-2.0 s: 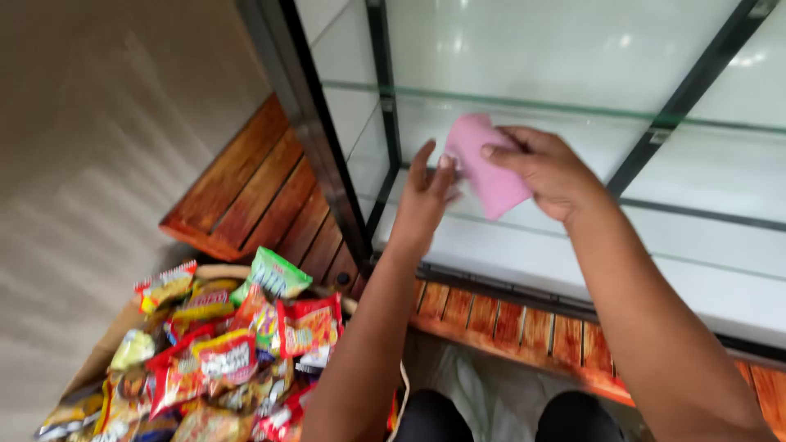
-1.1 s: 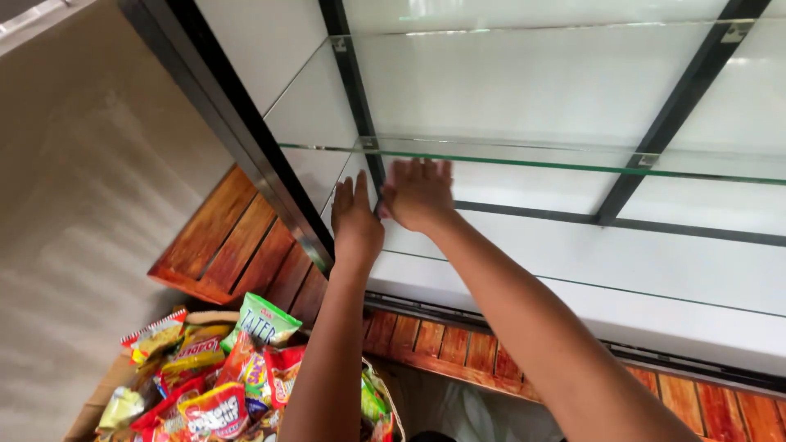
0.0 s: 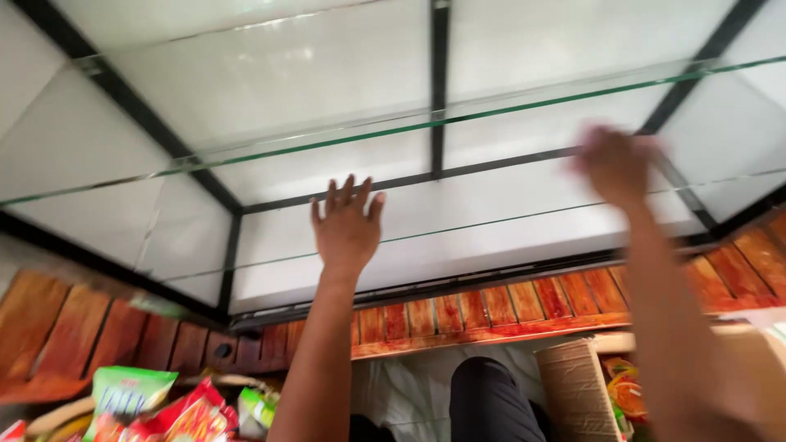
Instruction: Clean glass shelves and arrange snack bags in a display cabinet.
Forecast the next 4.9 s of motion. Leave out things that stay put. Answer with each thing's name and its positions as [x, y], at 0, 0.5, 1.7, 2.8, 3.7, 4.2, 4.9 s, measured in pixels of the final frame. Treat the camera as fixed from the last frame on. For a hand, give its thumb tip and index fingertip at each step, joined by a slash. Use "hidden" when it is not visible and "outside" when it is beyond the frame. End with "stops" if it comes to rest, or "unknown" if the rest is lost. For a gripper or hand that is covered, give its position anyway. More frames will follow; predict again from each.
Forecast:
pink cleaning cloth: [604, 150] [551, 189] [515, 103] [287, 183] [178, 278] [274, 243] [560, 193]
left hand: [380, 197]/[368, 180] [459, 210]/[439, 168] [491, 130]/[458, 120] [282, 196]/[275, 172] [178, 312]/[160, 275] [249, 286]/[239, 252] [519, 236]/[511, 185]
right hand: [567, 163]/[586, 153] [561, 205]/[536, 181] [491, 131]/[494, 117] [299, 197]/[297, 175] [205, 310]/[182, 259] [270, 279]/[254, 246] [509, 249]/[522, 199]

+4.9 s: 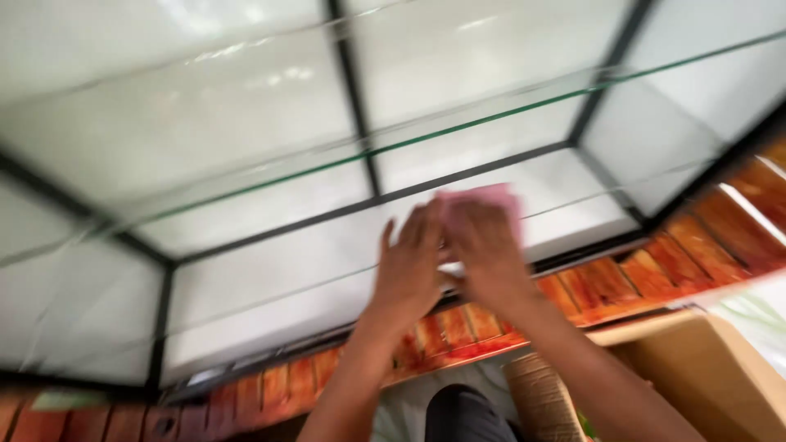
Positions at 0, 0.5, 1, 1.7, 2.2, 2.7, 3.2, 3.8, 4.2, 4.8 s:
pink cleaning cloth: [481, 209] [662, 143] [575, 133] [611, 216] [434, 237] [511, 210] [241, 282] [178, 264] [206, 313] [414, 247]
left hand: [449, 253]/[437, 204] [574, 206]/[559, 153] [589, 207]/[567, 134] [482, 270]/[490, 244] [342, 280]/[319, 256] [259, 292]/[229, 273] [215, 305]/[182, 291] [131, 349]/[93, 339] [181, 316]/[154, 303] [402, 255]/[388, 231]
right hand: [441, 266]/[447, 218] [626, 166]/[617, 146] [576, 155]/[575, 148] [640, 207]/[629, 194] [418, 255]/[432, 230] [479, 202]/[508, 188] [244, 306]/[234, 281] [170, 301]/[169, 272] [197, 346]/[193, 337] [415, 277]/[392, 263]

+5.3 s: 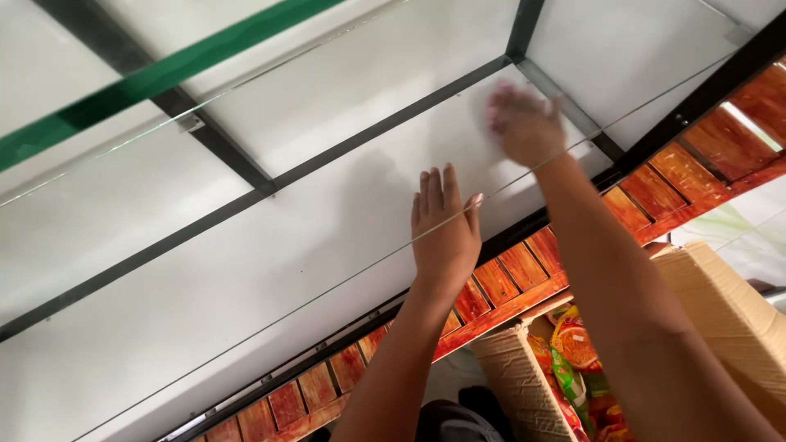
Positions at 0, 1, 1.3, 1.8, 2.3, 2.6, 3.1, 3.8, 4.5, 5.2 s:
pink cleaning cloth: [506, 106] [508, 176] [351, 262] [268, 357] outside outside hidden outside outside [72, 191]
left hand: [476, 195]/[444, 166] [404, 206]/[384, 181] [312, 254]/[288, 228] [86, 400]/[70, 373] outside outside unknown
right hand: [501, 122]/[499, 93] [489, 185]/[505, 183] [342, 303]/[344, 277] [178, 417]/[173, 398] [169, 431]/[164, 425] outside unknown

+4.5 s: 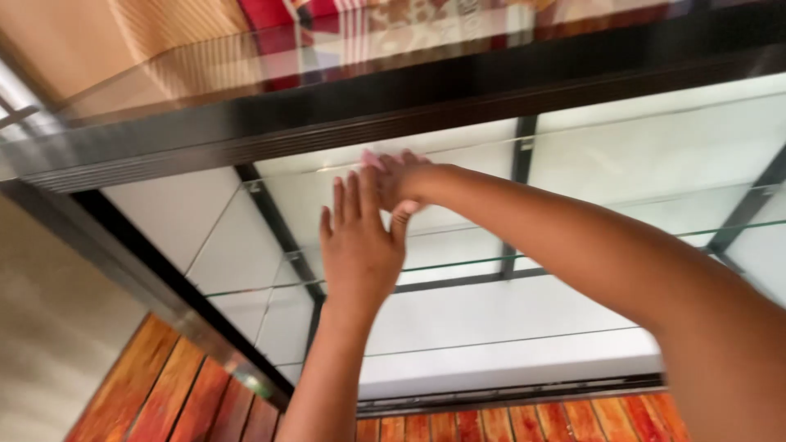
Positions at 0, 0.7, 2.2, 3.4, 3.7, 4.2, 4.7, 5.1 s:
pink cleaning cloth: [383, 162] [613, 226] [580, 138] [439, 227] [381, 215] [270, 248] outside outside
left hand: [412, 203]/[359, 163] [644, 155]/[579, 123] outside/[715, 69] [559, 192]/[505, 161] [388, 224]/[356, 201] [313, 286]/[280, 243] outside/[206, 436] outside
right hand: [386, 209]/[360, 175] [594, 245]/[586, 204] [679, 155]/[655, 154] [467, 251]/[473, 215] [366, 240]/[346, 231] [263, 291]/[253, 253] outside/[307, 439] outside

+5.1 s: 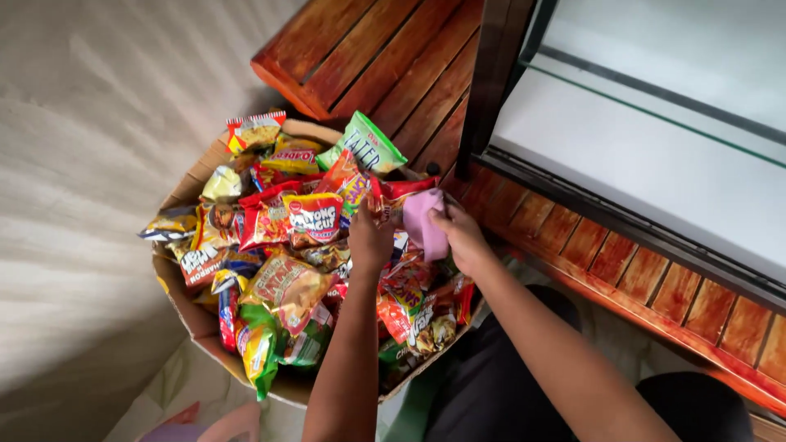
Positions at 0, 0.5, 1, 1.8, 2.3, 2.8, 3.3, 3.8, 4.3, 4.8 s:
pink cleaning cloth: [425, 222] [539, 228] [572, 242] [699, 299] [740, 345] [713, 348] [750, 343] [730, 341] [731, 341] [765, 359]
red Oishi prawn crackers bag: [395, 201] [444, 238] [514, 256] [629, 307] [680, 339] [705, 328] [673, 362] [674, 368] [667, 317] [682, 342]
left hand: [395, 219]/[364, 197] [446, 247]/[427, 217] [516, 257]/[535, 235] [644, 303]/[634, 275] [676, 297]/[719, 305] [712, 386]/[697, 302] [699, 410]/[704, 356] [692, 396]/[696, 354] [673, 306]/[691, 303] [691, 323]/[704, 317]
right hand: [431, 215]/[426, 208] [541, 217]/[547, 227] [549, 270]/[559, 241] [720, 304]/[696, 274] [767, 327]/[727, 322] [680, 351]/[696, 322] [772, 336]/[748, 320] [766, 327]/[738, 313] [697, 360]/[723, 332] [757, 373]/outside

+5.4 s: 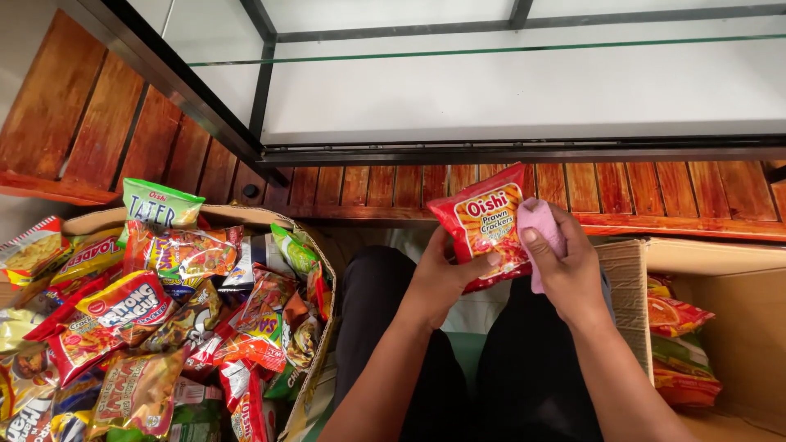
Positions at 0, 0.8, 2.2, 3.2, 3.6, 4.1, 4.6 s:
pink cleaning cloth: [539, 237] [578, 206] [504, 251] [340, 111] [322, 56] [318, 47] [312, 54]
red Oishi prawn crackers bag: [488, 227] [512, 253] [425, 207] [284, 56] [269, 1] stops
left hand: [496, 256]/[474, 221] [502, 287]/[489, 232] [412, 232]/[372, 191] [283, 98]/[262, 68] [271, 49]/[251, 13] [266, 41]/outside [266, 45]/[244, 2]
right hand: [527, 233]/[539, 208] [557, 200]/[571, 179] [492, 248]/[487, 192] [322, 110]/[310, 59] [311, 57]/[293, 5] [313, 46]/[296, 9] [306, 49]/[290, 14]

